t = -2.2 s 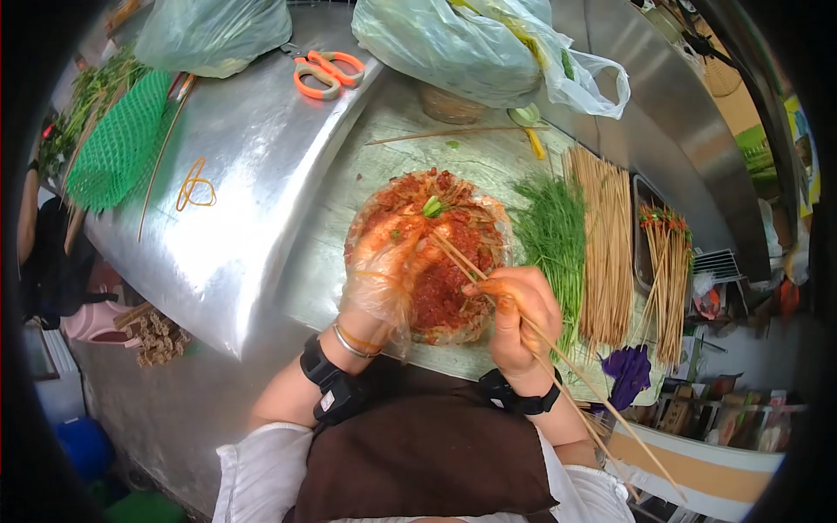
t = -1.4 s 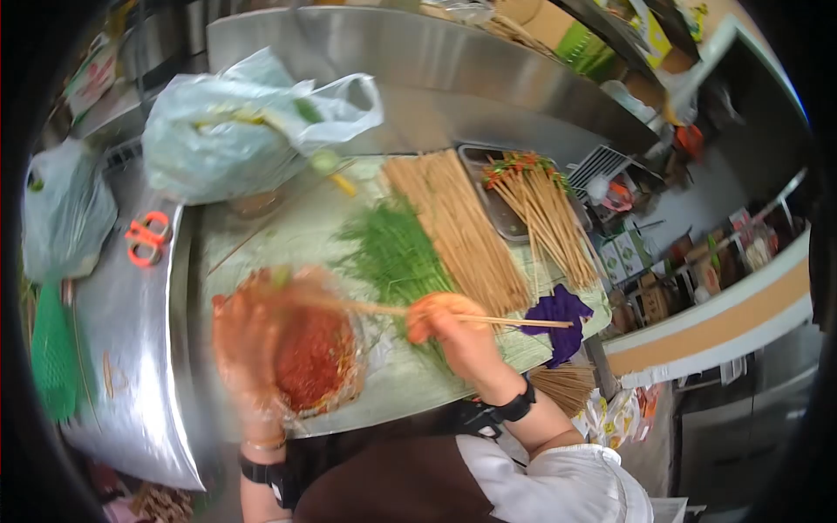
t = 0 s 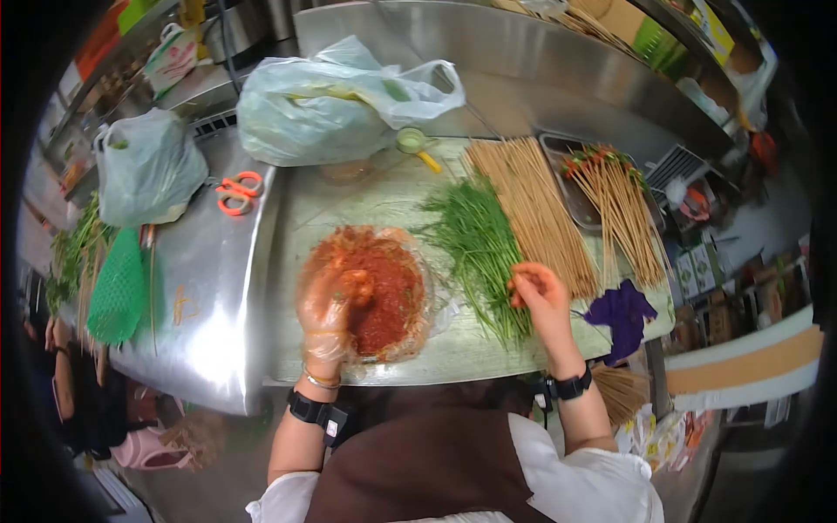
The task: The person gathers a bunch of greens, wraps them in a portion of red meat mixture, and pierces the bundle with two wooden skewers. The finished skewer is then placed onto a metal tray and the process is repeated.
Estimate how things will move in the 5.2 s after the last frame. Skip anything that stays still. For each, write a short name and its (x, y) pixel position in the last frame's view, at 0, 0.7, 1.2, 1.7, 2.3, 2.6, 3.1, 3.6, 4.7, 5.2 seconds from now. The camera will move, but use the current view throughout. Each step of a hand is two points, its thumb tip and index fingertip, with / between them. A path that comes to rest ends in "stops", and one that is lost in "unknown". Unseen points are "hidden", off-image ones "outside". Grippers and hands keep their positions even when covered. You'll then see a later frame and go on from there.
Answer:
sprig of greens: hidden (504, 242) (512, 200) (517, 176) (475, 208) (424, 256) (423, 274) (411, 294) (433, 258) (434, 257)
left hand: (348, 285)/(343, 263) (352, 284)/(345, 265) (347, 275)/(345, 261) (345, 277)/(344, 262) (361, 279)/(360, 262) (406, 284)/(407, 262) (394, 280)/(386, 270) (385, 300)/(383, 292) (356, 310)/(349, 301) (339, 291)/(343, 277)
right hand: (519, 278)/(514, 267) (506, 244)/(516, 242) (520, 201)/(518, 200) (533, 190)/(528, 183) (481, 214)/(475, 202) (429, 253)/(424, 238) (431, 280)/(428, 257) (409, 300)/(407, 287) (448, 255)/(450, 248) (449, 254)/(450, 247)

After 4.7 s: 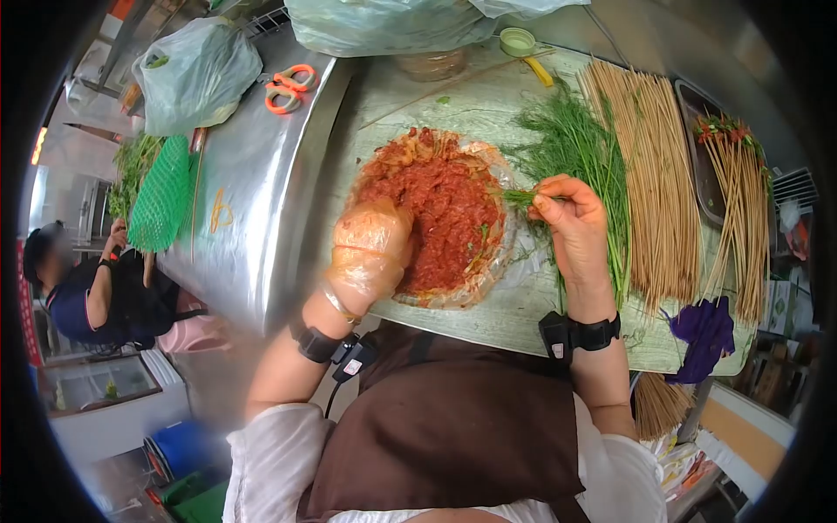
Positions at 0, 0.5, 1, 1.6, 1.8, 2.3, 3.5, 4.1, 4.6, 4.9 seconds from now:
sprig of greens: (521, 197) (522, 197) (519, 202) (513, 204) (500, 197) (427, 222) (439, 209) (418, 188) (443, 205) (441, 203)
portion of red meat mixture: hidden (387, 200) (403, 199) (407, 199) (403, 196) (426, 232) (424, 216) (407, 201) (428, 217) (428, 215)
pair of wooden skewers: hidden hidden hidden hidden hidden hidden (678, 168) (530, 224) (571, 186) (595, 184)
left hand: (409, 239)/(403, 227) (383, 219)/(392, 201) (385, 225)/(415, 198) (401, 209)/(412, 198) (398, 203)/(408, 192) (417, 227)/(431, 215) (407, 223)/(416, 205) (390, 208)/(395, 187) (415, 219)/(433, 196) (403, 217)/(427, 194)
right hand: (541, 200)/(545, 190) (542, 198)/(546, 188) (538, 203)/(543, 192) (533, 205)/(537, 194) (521, 211)/(526, 198) (449, 230)/(452, 220) (684, 154)/(680, 159) (502, 227)/(493, 222) (560, 164)/(533, 175) (557, 160)/(534, 176)

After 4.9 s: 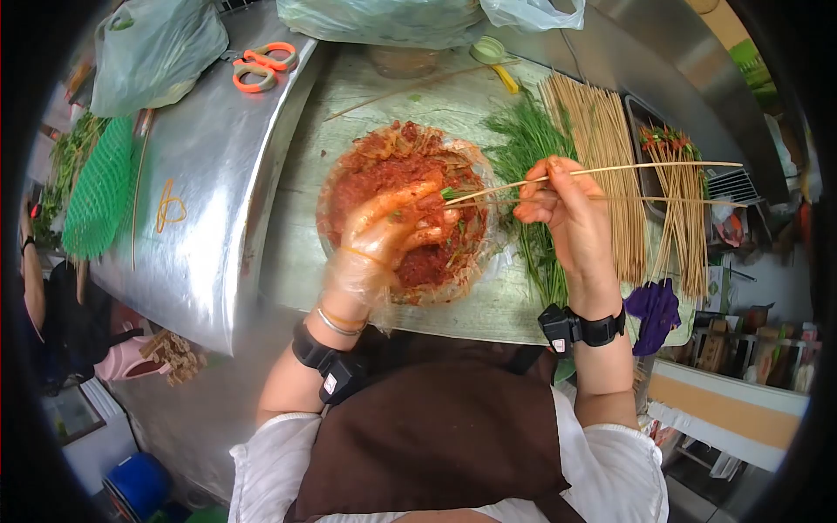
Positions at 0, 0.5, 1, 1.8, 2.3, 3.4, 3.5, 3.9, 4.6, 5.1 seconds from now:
sprig of greens: (449, 195) (421, 180) (404, 165) (395, 164) (397, 164) hidden hidden hidden hidden hidden
portion of red meat mixture: (434, 207) (413, 192) (398, 180) (391, 178) (391, 178) hidden hidden hidden hidden hidden
pair of wooden skewers: (591, 183) (586, 199) (533, 285) (533, 318) (528, 341) hidden hidden hidden hidden hidden
sprig of greens: hidden hidden hidden hidden hidden hidden hidden (593, 206) (589, 170) (594, 121)
left hand: (413, 208)/(429, 186) (386, 198)/(403, 178) (375, 189)/(386, 167) (373, 186)/(372, 164) (378, 182)/(376, 161) (388, 196)/(383, 157) (396, 196)/(387, 155) (402, 203)/(390, 165) (397, 196)/(396, 170) (395, 195)/(395, 170)
right hand: (559, 161)/(536, 174) (580, 178)/(549, 183) (500, 245)/(484, 237) (455, 245)/(453, 235) (438, 245)/(437, 233) (717, 210)/(713, 199) (708, 206)/(702, 197) (604, 209)/(601, 203) (595, 172)/(591, 168) (596, 135)/(597, 142)

